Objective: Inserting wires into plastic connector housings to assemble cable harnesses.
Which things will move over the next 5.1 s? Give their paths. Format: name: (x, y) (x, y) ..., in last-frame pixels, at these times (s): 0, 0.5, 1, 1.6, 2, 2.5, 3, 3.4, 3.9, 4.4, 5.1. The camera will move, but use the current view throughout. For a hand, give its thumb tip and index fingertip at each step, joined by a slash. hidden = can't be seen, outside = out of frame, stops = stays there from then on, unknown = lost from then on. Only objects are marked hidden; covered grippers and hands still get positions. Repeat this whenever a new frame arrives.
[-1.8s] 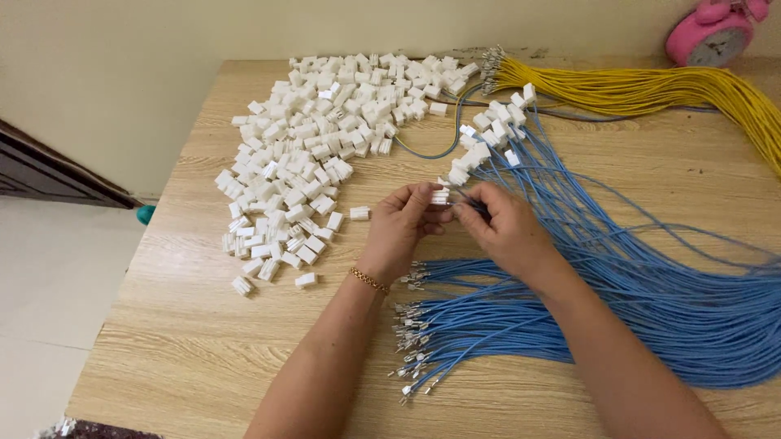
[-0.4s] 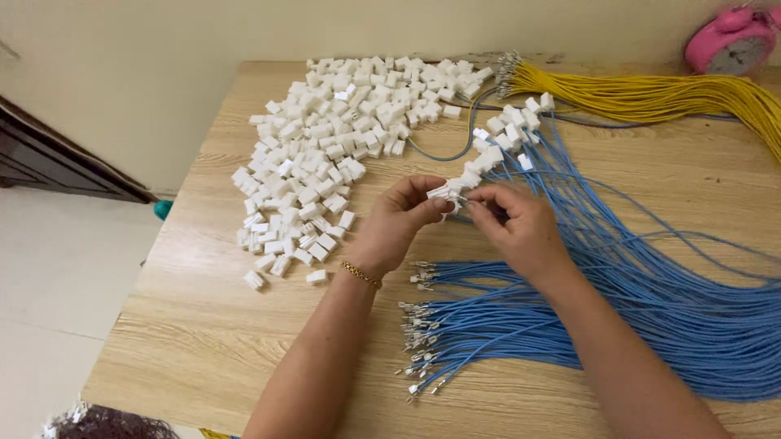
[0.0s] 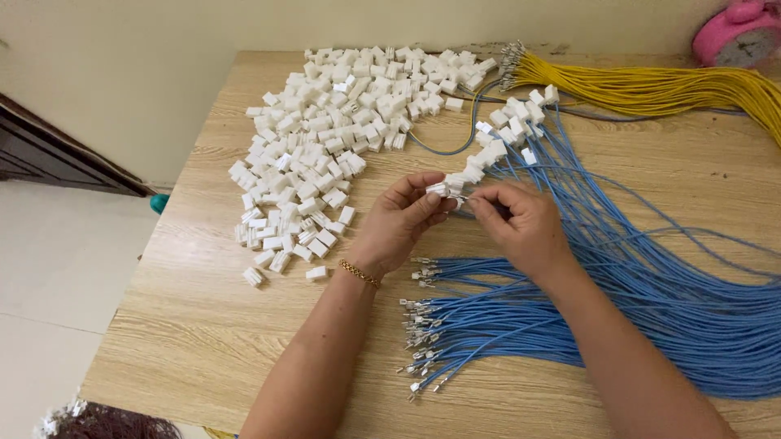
white plastic connector housing: (437, 190) (441, 196) (443, 195) (448, 199) (449, 202) (429, 215) stops
blue wire with metal terminal: (483, 205) (487, 209) (489, 209) (487, 210) (483, 211) (464, 221) stops
small bunch of blue wires: hidden hidden hidden hidden hidden (449, 260) (474, 211) (489, 200) (491, 204) (489, 208) (482, 211)
left hand: (433, 195)/(440, 178) (440, 203)/(444, 185) (437, 198)/(445, 185) (445, 203)/(454, 189) (454, 207)/(459, 191) (348, 211)/(336, 204) (408, 195)/(419, 183) (428, 196)/(442, 187) (426, 197)/(442, 186) (429, 196)/(445, 189) (434, 200)/(446, 194)
right hand: (474, 204)/(474, 199) (472, 209)/(476, 208) (472, 209)/(475, 209) (470, 211)/(477, 209) (468, 210)/(474, 207) (442, 274)/(447, 253) (461, 218)/(461, 217) (473, 204)/(470, 199) (471, 209)/(474, 204) (471, 213)/(477, 205) (466, 215)/(472, 210)

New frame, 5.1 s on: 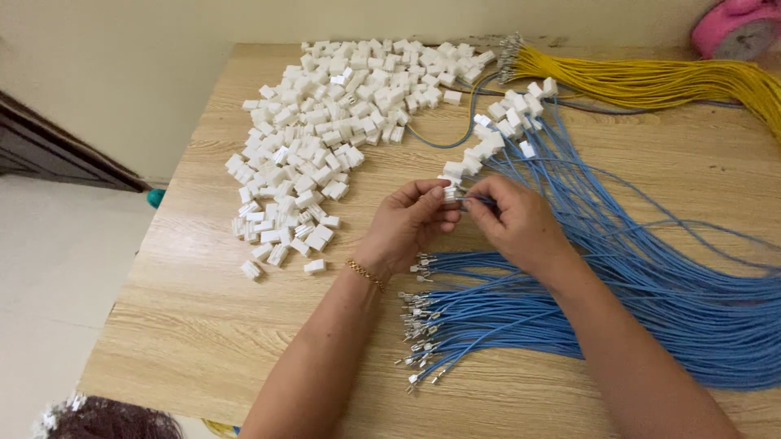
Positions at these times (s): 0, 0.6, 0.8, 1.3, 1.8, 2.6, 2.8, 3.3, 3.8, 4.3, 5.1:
small bunch of blue wires: (483, 201) (502, 176) (495, 176) (489, 187) (491, 193) (483, 206) (482, 204) (482, 190) hidden hidden hidden
small bunch of blue wires: hidden hidden hidden hidden hidden hidden hidden hidden (448, 261) (472, 208) (486, 197)
left hand: (435, 191)/(447, 185) (370, 186)/(358, 169) (344, 187)/(339, 181) (373, 190)/(370, 169) (440, 198)/(447, 177) (439, 194)/(450, 182) (437, 193)/(448, 181) (440, 194)/(442, 173) (367, 187)/(365, 183) (401, 178)/(400, 173) (436, 197)/(442, 181)
right hand: (467, 206)/(473, 201) (492, 184)/(489, 175) (484, 181)/(486, 166) (477, 191)/(481, 185) (475, 195)/(480, 191) (468, 205)/(475, 203) (469, 205)/(475, 200) (472, 201)/(474, 197) (451, 266)/(458, 253) (458, 221)/(457, 211) (470, 207)/(473, 204)

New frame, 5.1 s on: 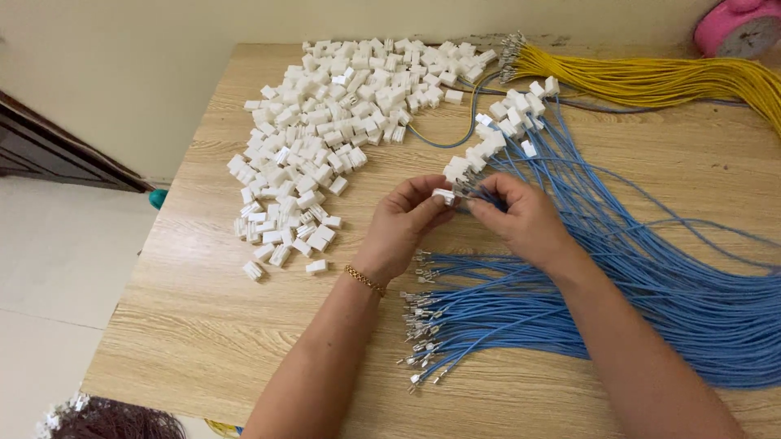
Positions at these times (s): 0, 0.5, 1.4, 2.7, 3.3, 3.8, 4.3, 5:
white plastic connector housing: hidden hidden hidden (426, 197) (446, 199) (450, 198) (445, 194) (450, 197)
left hand: (438, 197)/(444, 181) (429, 194)/(435, 177) (440, 201)/(446, 188) (428, 204)/(423, 181) (438, 199)/(444, 186) (441, 201)/(449, 190) (432, 196)/(443, 183) (444, 205)/(451, 189)

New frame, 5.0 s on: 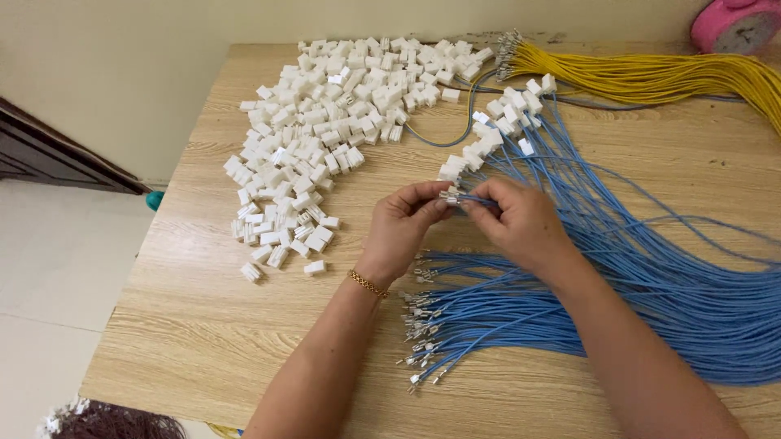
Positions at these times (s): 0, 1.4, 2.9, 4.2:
white plastic connector housing: hidden (412, 196) (438, 189) (450, 200)
left hand: (442, 203)/(449, 187) (406, 178)/(418, 178) (428, 194)/(435, 177) (441, 201)/(451, 189)

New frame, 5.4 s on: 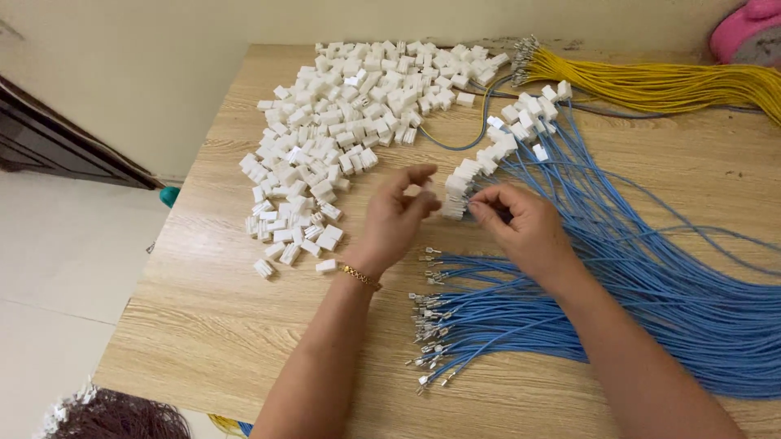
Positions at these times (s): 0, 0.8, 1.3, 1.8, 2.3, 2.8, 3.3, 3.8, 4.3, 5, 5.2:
white plastic connector housing: (428, 191) (452, 196) (454, 201) (459, 201) hidden hidden hidden hidden hidden hidden hidden
white plastic connector housing: hidden hidden hidden hidden hidden hidden (438, 197) (446, 194) (455, 201) stops
small bunch of blue wires: hidden hidden hidden hidden (461, 257) (487, 204) (498, 202) (513, 196) (507, 198) stops
left hand: (431, 196)/(433, 171) (448, 205)/(455, 185) (454, 207)/(460, 191) (461, 207)/(466, 191) (348, 258)/(336, 238) (353, 256)/(348, 247) (431, 196)/(440, 178) (444, 201)/(450, 181) (443, 203)/(452, 189) (449, 207)/(458, 192) (451, 209)/(458, 194)
right hand: (473, 209)/(475, 204) (479, 212)/(484, 206) (477, 214)/(483, 211) (475, 213)/(480, 211) (459, 278)/(464, 252) (485, 217)/(486, 217) (484, 212)/(485, 205) (490, 206)/(489, 203) (486, 207)/(482, 208) (487, 209)/(491, 203) (485, 212)/(492, 207)

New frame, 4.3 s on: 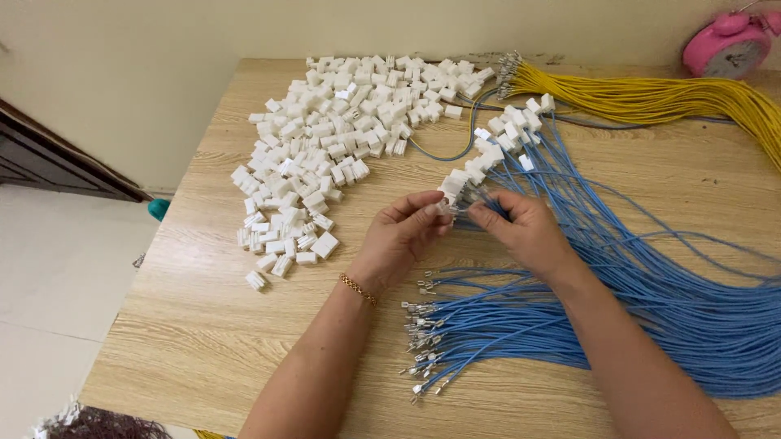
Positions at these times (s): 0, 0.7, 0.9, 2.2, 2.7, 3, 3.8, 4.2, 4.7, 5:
white plastic connector housing: (443, 209) (444, 210) (446, 211) (448, 213) (454, 218) (448, 223) (431, 250) stops
small bunch of blue wires: (493, 205) (496, 205) (495, 207) (489, 217) (481, 221) (474, 224) (492, 206) (487, 212) (484, 220) (490, 215)
left hand: (431, 210)/(440, 197) (438, 215)/(446, 200) (439, 216)/(446, 201) (436, 216)/(446, 203) (448, 222)/(456, 211) (450, 226)/(457, 216) (332, 251)/(326, 238) (353, 245)/(344, 239) (428, 215)/(434, 198) (433, 211)/(436, 196)
right hand: (473, 213)/(469, 214) (474, 215)/(478, 210) (472, 218)/(479, 214) (468, 225)/(481, 222) (466, 228)/(478, 222) (463, 232)/(474, 224) (480, 210)/(487, 201) (472, 219)/(471, 209) (466, 227)/(469, 219) (473, 218)/(475, 211)

